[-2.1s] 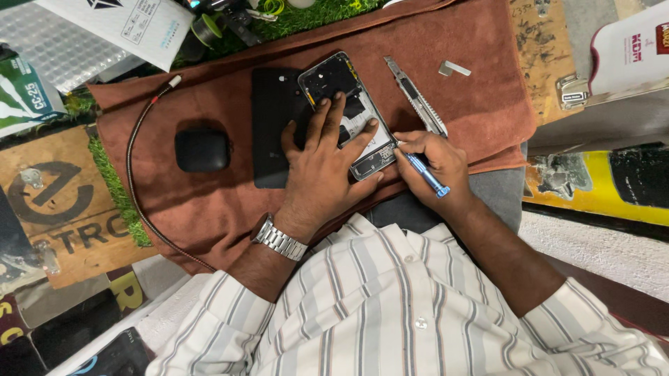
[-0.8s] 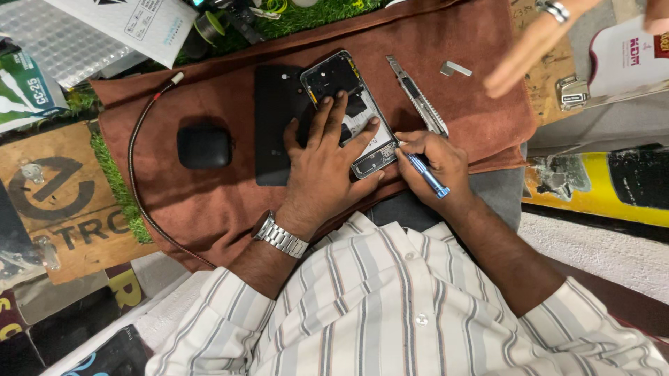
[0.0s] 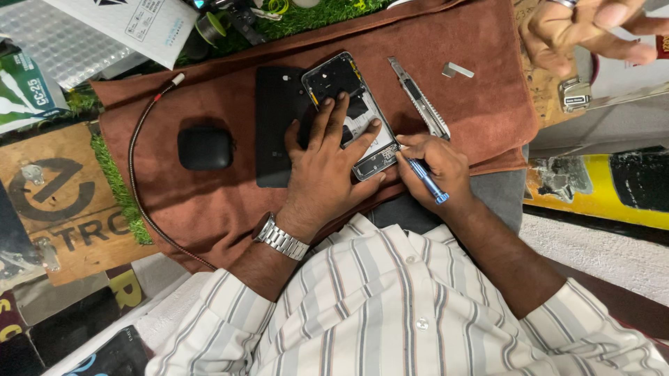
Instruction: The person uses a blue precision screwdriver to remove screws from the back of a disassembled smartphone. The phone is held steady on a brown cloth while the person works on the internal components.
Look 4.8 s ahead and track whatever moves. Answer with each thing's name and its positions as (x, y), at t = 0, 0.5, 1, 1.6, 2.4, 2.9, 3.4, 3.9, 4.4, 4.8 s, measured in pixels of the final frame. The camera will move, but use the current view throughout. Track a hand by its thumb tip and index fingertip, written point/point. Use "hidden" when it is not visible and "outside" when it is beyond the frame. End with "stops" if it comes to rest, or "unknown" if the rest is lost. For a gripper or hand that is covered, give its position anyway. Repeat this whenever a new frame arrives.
blue precision screwdriver: (422, 176) (424, 175) (423, 175) (421, 175) (422, 175) (417, 173) (420, 169) (417, 161) (422, 155) (428, 159)
left hand: (384, 178)/(378, 127) (382, 179)/(377, 127) (383, 179)/(378, 127) (381, 179)/(377, 127) (382, 178)/(376, 125) (384, 179)/(377, 125) (387, 175)/(379, 123) (383, 136)/(386, 128) (389, 121)/(383, 122) (383, 112)/(382, 114)
right hand: (398, 156)/(407, 153) (398, 156)/(407, 154) (398, 156)/(405, 153) (399, 155)/(408, 151) (397, 154)/(406, 149) (395, 153)/(403, 150) (396, 148)/(404, 143) (394, 146)/(404, 136) (403, 145)/(411, 135) (408, 145)/(414, 136)

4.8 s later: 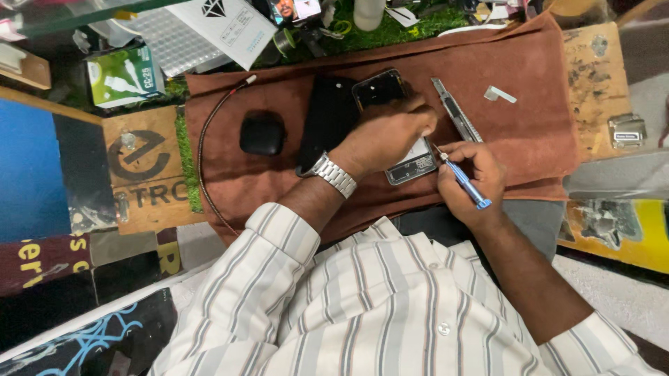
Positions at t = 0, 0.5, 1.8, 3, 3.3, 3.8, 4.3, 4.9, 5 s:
blue precision screwdriver: (463, 181) (449, 188) stops
left hand: (424, 131)/(423, 134) (412, 145)/(425, 123) (417, 160)/(428, 130) (419, 156)/(427, 143) (424, 147)/(430, 138) (421, 124)/(426, 116) (414, 153)/(423, 131) stops
right hand: (444, 165)/(451, 157) (433, 171)/(445, 167) stops

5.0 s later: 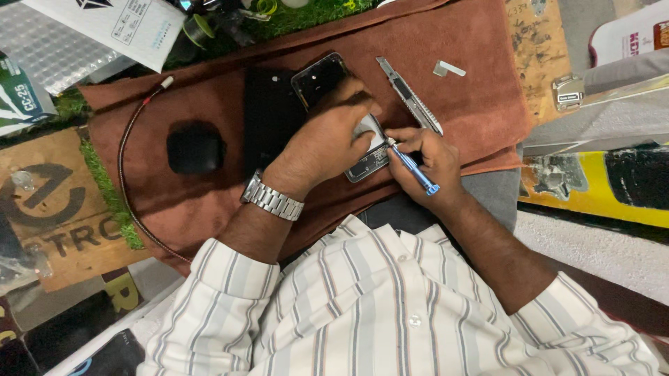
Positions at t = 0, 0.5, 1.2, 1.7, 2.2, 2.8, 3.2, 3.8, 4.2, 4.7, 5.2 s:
left hand: (372, 137)/(377, 111) (373, 138)/(377, 111) (383, 154)/(374, 127) (387, 130)/(378, 109) (375, 140)/(374, 92) (361, 119)/(363, 112) (361, 128)/(367, 109) (363, 128)/(370, 110) (365, 129)/(372, 112) (378, 134)/(375, 109) (375, 123)/(383, 94)

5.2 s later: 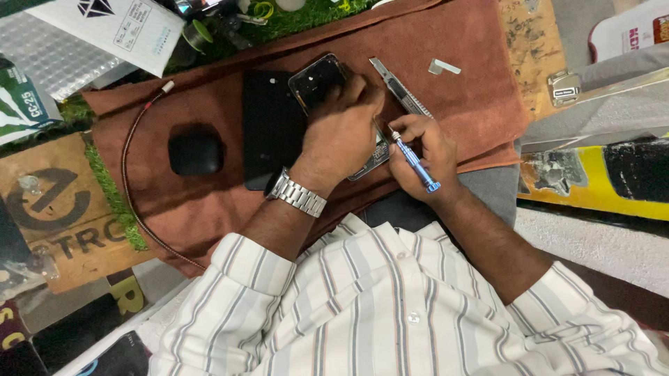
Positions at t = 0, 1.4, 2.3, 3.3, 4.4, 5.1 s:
blue precision screwdriver: (414, 163) (403, 169) (390, 159) (384, 150) (430, 174) (394, 168)
left hand: (374, 123)/(381, 94) (375, 103)/(374, 77) (356, 132)/(365, 90) (354, 137)/(366, 97) (381, 134)/(379, 109) (354, 108)/(353, 78)
right hand: (392, 146)/(405, 136) (387, 144)/(382, 134) (384, 139)/(384, 131) (383, 134)/(385, 133) (415, 152)/(414, 141) (386, 146)/(380, 130)

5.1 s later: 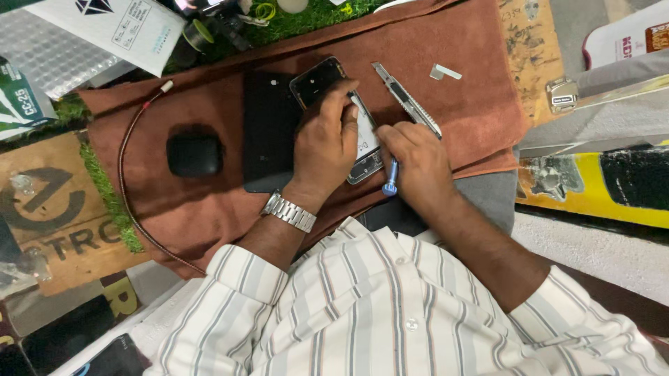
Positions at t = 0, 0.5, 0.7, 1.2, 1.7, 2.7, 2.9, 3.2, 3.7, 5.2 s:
blue precision screwdriver: (393, 172) (423, 162) (411, 166) (403, 156) (404, 162) (399, 162) (399, 161) (396, 159) (399, 159) (399, 155)
left hand: (354, 111)/(354, 82) (374, 118)/(373, 82) (381, 141)/(381, 95) (352, 104)/(351, 96) (354, 110)/(348, 98) (357, 116)/(353, 108) (366, 92)/(356, 83) (358, 111)/(356, 90) (359, 113)/(359, 103) (353, 115)/(361, 100)
right hand: (385, 150)/(379, 134) (404, 136)/(403, 126) (401, 140)/(414, 136) (393, 143)/(404, 134) (385, 150)/(396, 141) (381, 149)/(392, 140) (380, 149)/(392, 142) (377, 150)/(392, 141) (378, 147)/(395, 141) (378, 143)/(393, 135)

